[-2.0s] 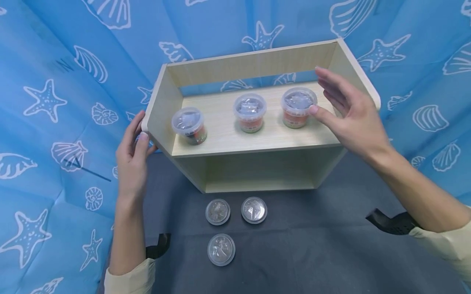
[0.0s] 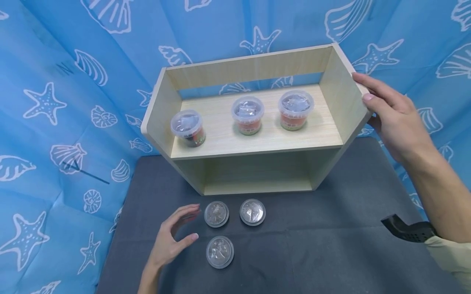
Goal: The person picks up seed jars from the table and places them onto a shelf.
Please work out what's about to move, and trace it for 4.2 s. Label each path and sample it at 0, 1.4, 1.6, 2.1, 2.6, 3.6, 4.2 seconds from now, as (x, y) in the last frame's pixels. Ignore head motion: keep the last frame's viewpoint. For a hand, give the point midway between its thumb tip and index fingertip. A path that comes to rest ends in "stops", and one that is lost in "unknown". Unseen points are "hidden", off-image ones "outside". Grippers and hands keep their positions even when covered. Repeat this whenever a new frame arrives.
dark seed jar with clear lid: (220, 252) (220, 252) (220, 252) (221, 252) (223, 252) (220, 216) (219, 192)
left hand: (202, 222) (228, 252) (229, 255) (230, 254) (234, 252) (231, 216) (227, 191)

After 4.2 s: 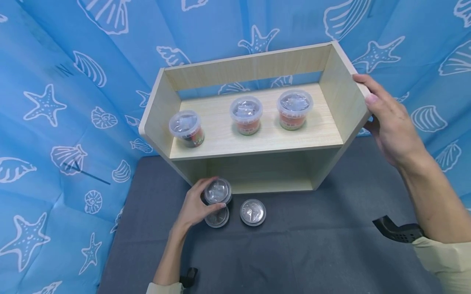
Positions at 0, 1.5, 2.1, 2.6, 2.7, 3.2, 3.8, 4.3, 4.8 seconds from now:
dark seed jar with clear lid: (218, 193) (220, 183) stops
left hand: (226, 191) (228, 180) (225, 181) (220, 191) (220, 194) (222, 207) stops

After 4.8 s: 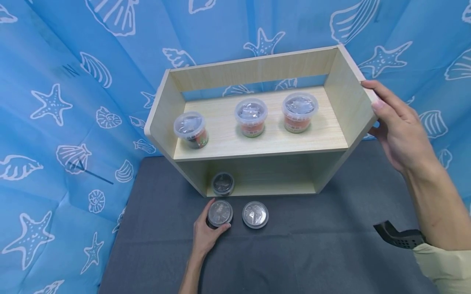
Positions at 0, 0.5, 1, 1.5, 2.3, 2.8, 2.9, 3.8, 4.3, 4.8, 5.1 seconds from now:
dark seed jar with clear lid: (220, 214) (222, 211) (225, 204) (231, 195) (243, 185) (252, 182) (253, 182) (258, 180) stops
left hand: (226, 212) (228, 210) (232, 203) (237, 193) (248, 183) (258, 180) (259, 179) (262, 178) (262, 178) (259, 179) (256, 181)

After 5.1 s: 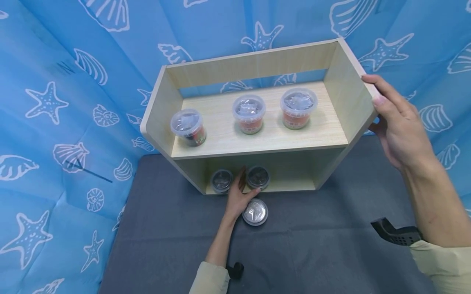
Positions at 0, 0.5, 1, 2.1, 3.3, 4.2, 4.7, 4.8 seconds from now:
dark seed jar with clear lid and shiny foil: (255, 212) (255, 212) (255, 212) (255, 212) (275, 205) (291, 189) (293, 181) (293, 180)
left hand: (256, 178) (252, 185) (253, 197) (259, 212) (279, 203) (296, 188) (298, 179) (298, 177)

